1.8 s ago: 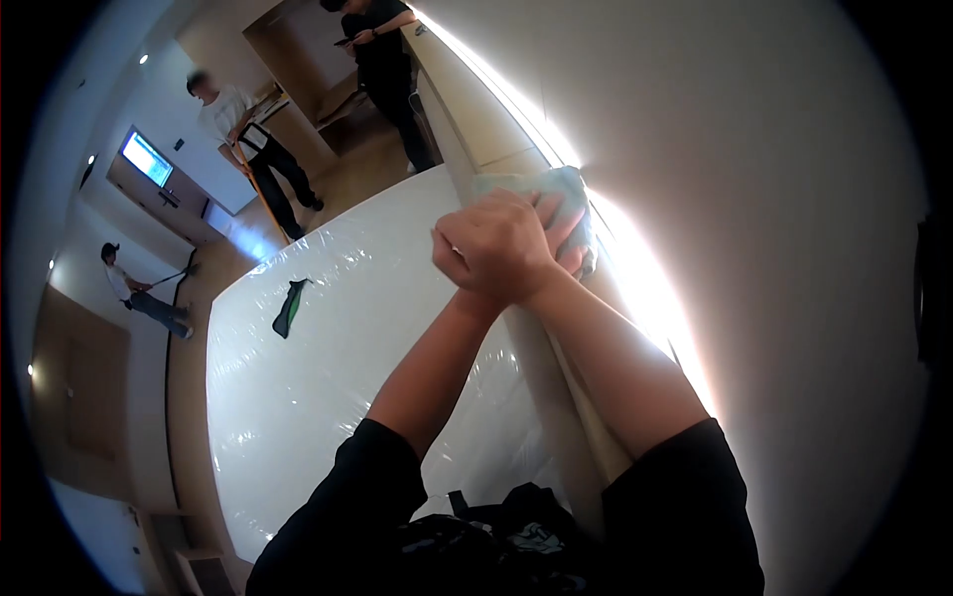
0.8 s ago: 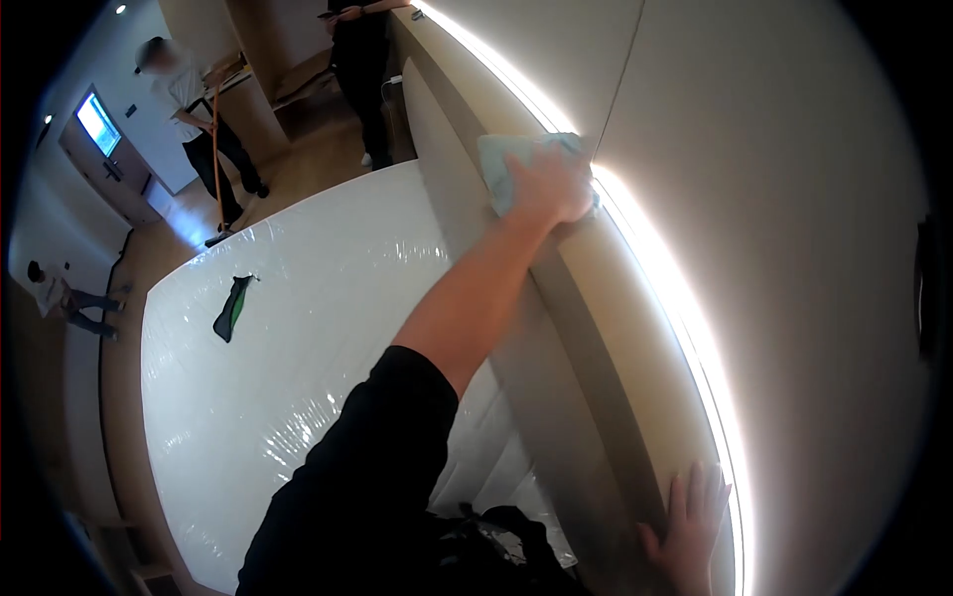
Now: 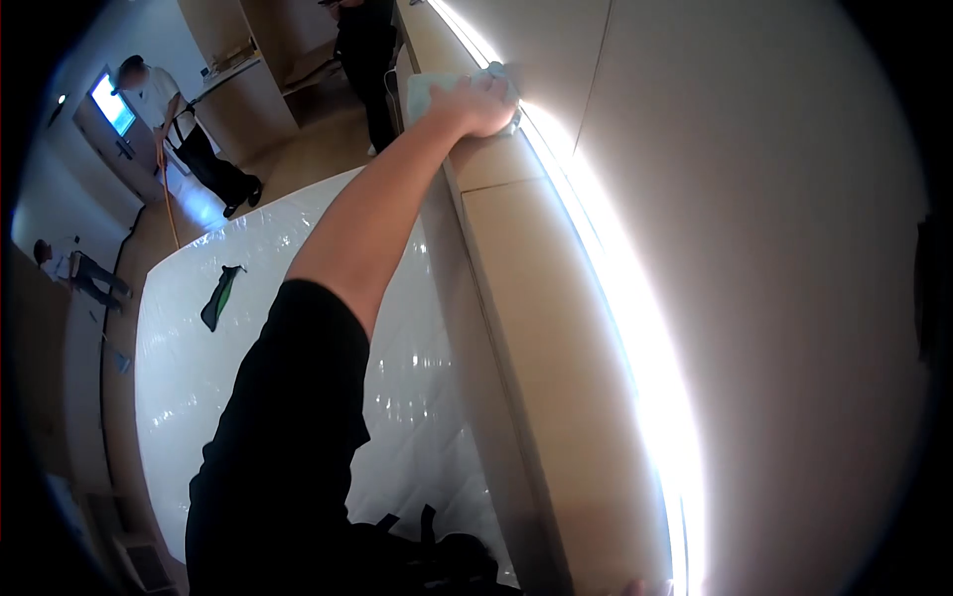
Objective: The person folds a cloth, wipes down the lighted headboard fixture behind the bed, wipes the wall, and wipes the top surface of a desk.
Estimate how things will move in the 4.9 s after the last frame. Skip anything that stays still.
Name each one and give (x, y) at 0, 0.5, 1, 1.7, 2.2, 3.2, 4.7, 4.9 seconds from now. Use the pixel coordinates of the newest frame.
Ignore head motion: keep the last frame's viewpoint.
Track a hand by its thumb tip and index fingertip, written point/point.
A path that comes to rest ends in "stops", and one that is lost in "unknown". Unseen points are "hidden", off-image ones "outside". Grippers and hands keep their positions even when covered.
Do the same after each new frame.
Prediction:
light green cleaning cloth: (462, 101) (517, 350) (497, 323) (491, 121) (485, 67) (493, 402) (473, 182) (467, 140)
left hand: (513, 101)/(500, 77) (576, 412)/(592, 343) (553, 370)/(556, 303) (556, 116)/(527, 84) (541, 60)/(519, 41) (535, 474)/(565, 426) (526, 192)/(506, 155) (514, 144)/(494, 118)
right hand: outside/(604, 590) outside/(577, 589) outside/(568, 586) outside outside (522, 543)/(533, 522) (524, 532)/(514, 503) (529, 499)/(515, 460)

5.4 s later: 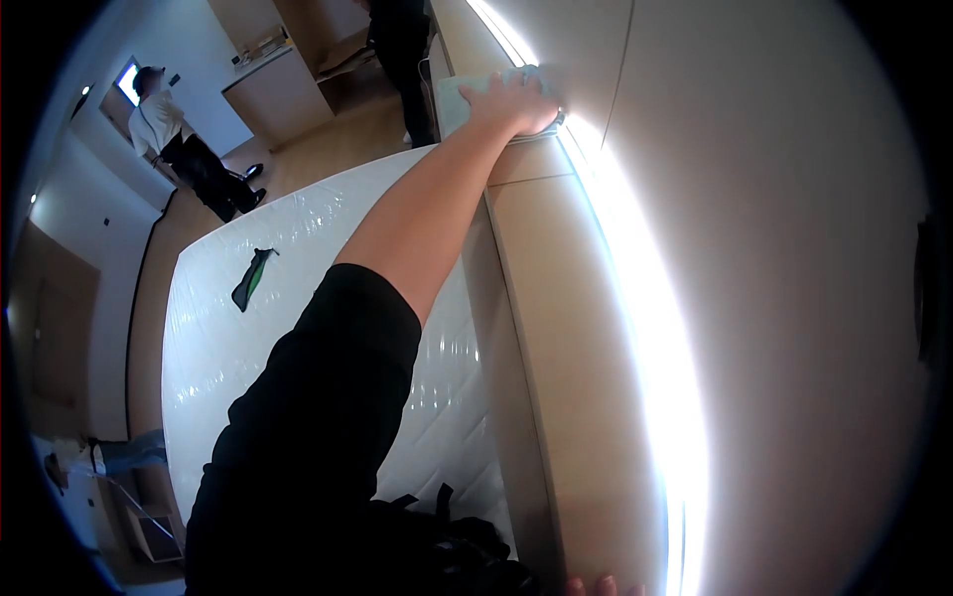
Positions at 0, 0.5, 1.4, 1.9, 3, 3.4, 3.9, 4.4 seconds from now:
light green cleaning cloth: (496, 107) (524, 232) (497, 270) (476, 108) (587, 566) (532, 380) (495, 146) (490, 109)
left hand: (552, 103)/(531, 77) (591, 254)/(585, 193) (569, 294)/(560, 230) (527, 110)/(513, 86) outside/(648, 595) (587, 447)/(605, 375) (555, 146)/(540, 113) (544, 101)/(527, 79)
right hand: outside/(549, 588) outside outside outside outside outside outside outside/(522, 592)

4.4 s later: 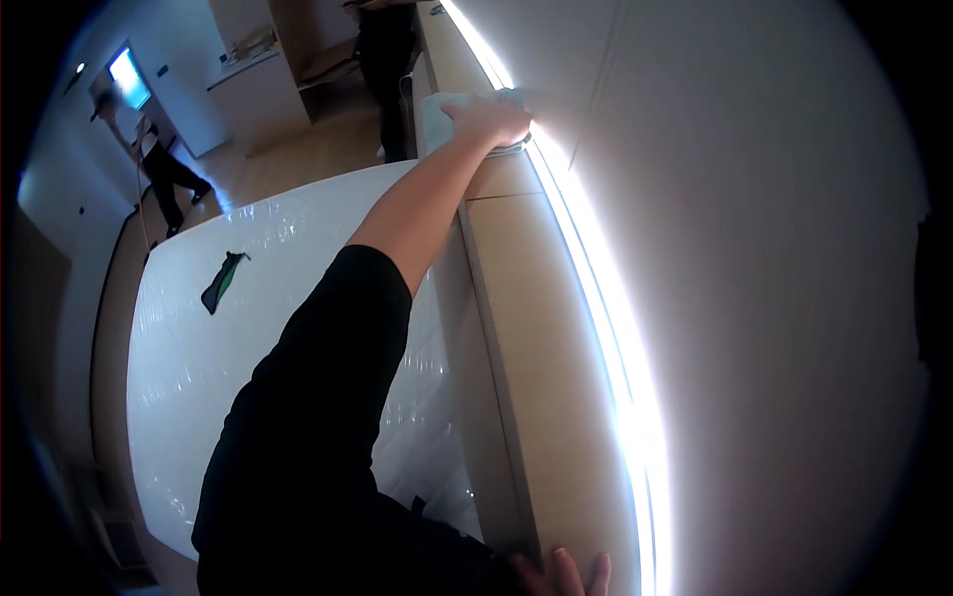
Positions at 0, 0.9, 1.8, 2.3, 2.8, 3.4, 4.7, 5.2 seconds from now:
light green cleaning cloth: (472, 124) (532, 444) (530, 553) (530, 555) (539, 571) (536, 584) (559, 284) (544, 285)
left hand: (522, 118)/(507, 98) (586, 500)/(612, 437) outside/(602, 589) outside/(608, 581) outside/(619, 573) outside (576, 347)/(607, 315) (570, 331)/(594, 296)
right hand: outside/(503, 580) outside outside outside outside outside (659, 593)/outside outside

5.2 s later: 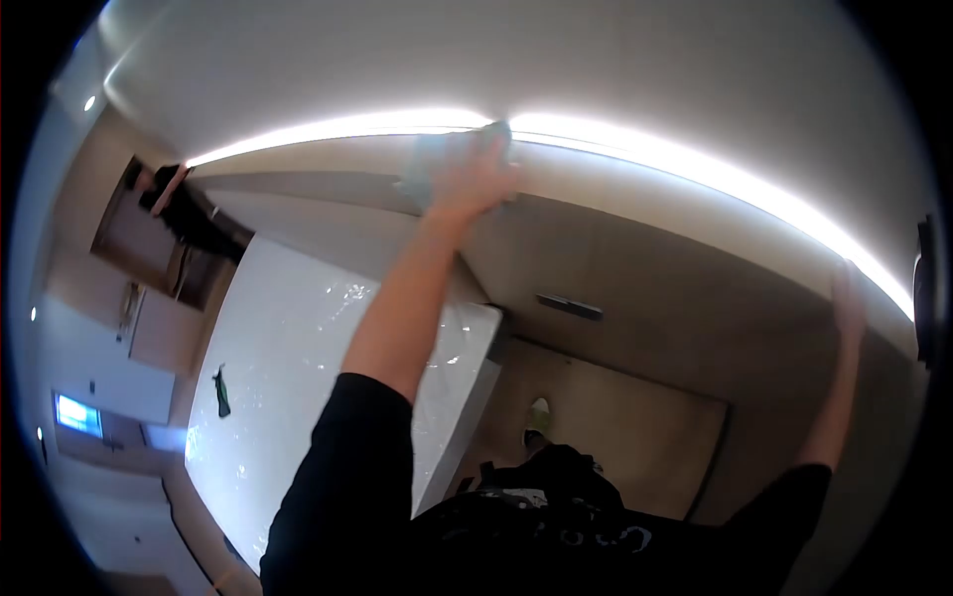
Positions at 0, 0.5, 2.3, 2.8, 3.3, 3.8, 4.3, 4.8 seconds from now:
light green cleaning cloth: (454, 168) (541, 164) hidden (248, 169) (217, 165) (206, 164) stops
left hand: (512, 170)/(495, 134) (590, 190)/(591, 148) unknown
right hand: (839, 273)/(846, 259) (794, 254)/(798, 262) unknown

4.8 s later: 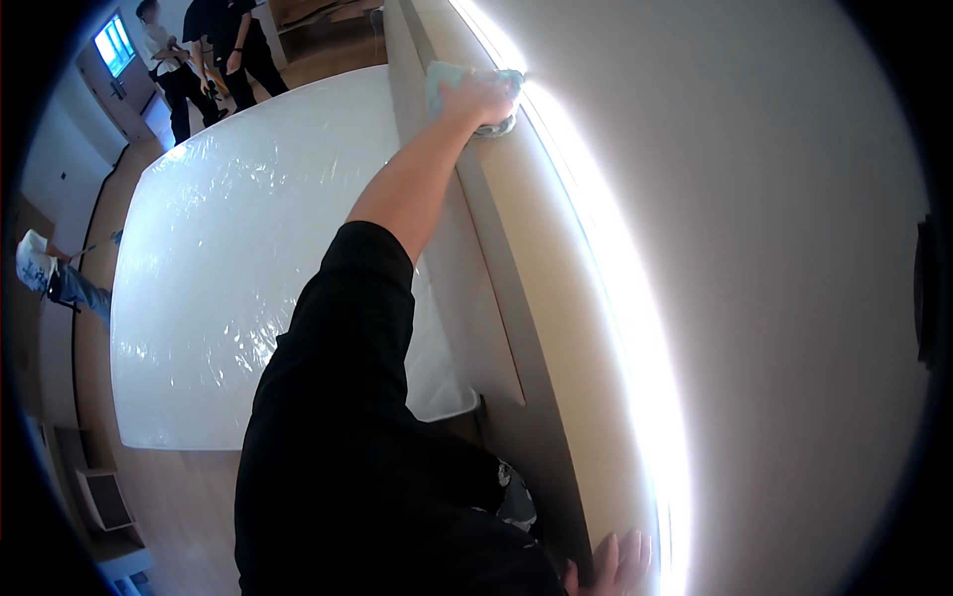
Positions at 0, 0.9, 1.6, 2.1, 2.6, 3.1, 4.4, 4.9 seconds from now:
light green cleaning cloth: (471, 97) hidden (476, 175) (543, 319) (623, 524) outside hidden hidden

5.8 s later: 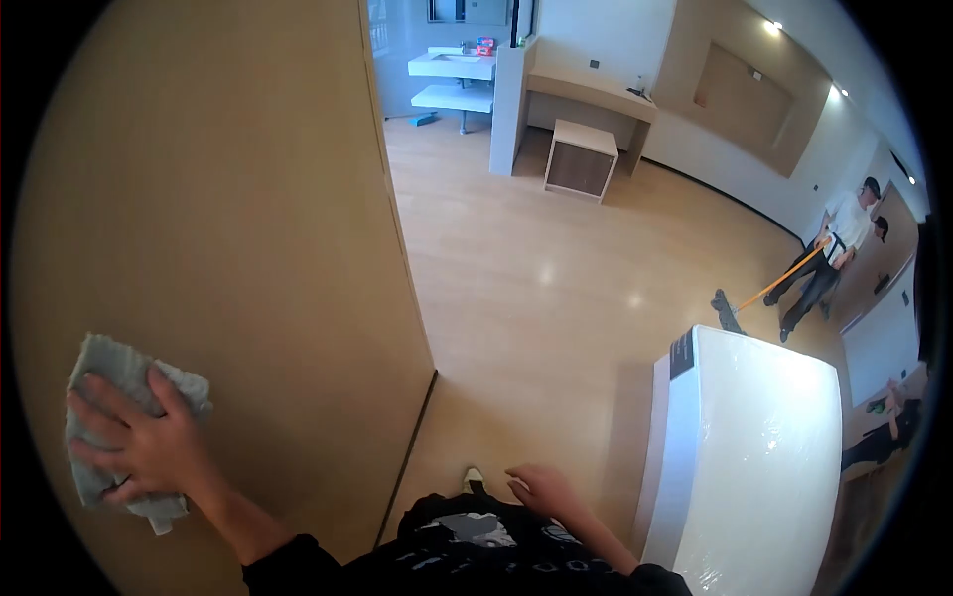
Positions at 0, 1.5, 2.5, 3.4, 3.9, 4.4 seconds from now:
light green cleaning cloth: (134, 429) (436, 87) (602, 90) (634, 92) (635, 82) (620, 92)
left hand: (148, 357)/(92, 353) (453, 91)/(443, 82) (592, 81)/(598, 80) (630, 86)/(630, 85) (634, 79)/(632, 78) (626, 94)/(621, 90)
right hand: (514, 483)/(514, 474) (571, 197)/(569, 200) (656, 216)/(655, 221) (672, 199)/(671, 203) (694, 148)/(694, 152) (669, 146)/(668, 151)

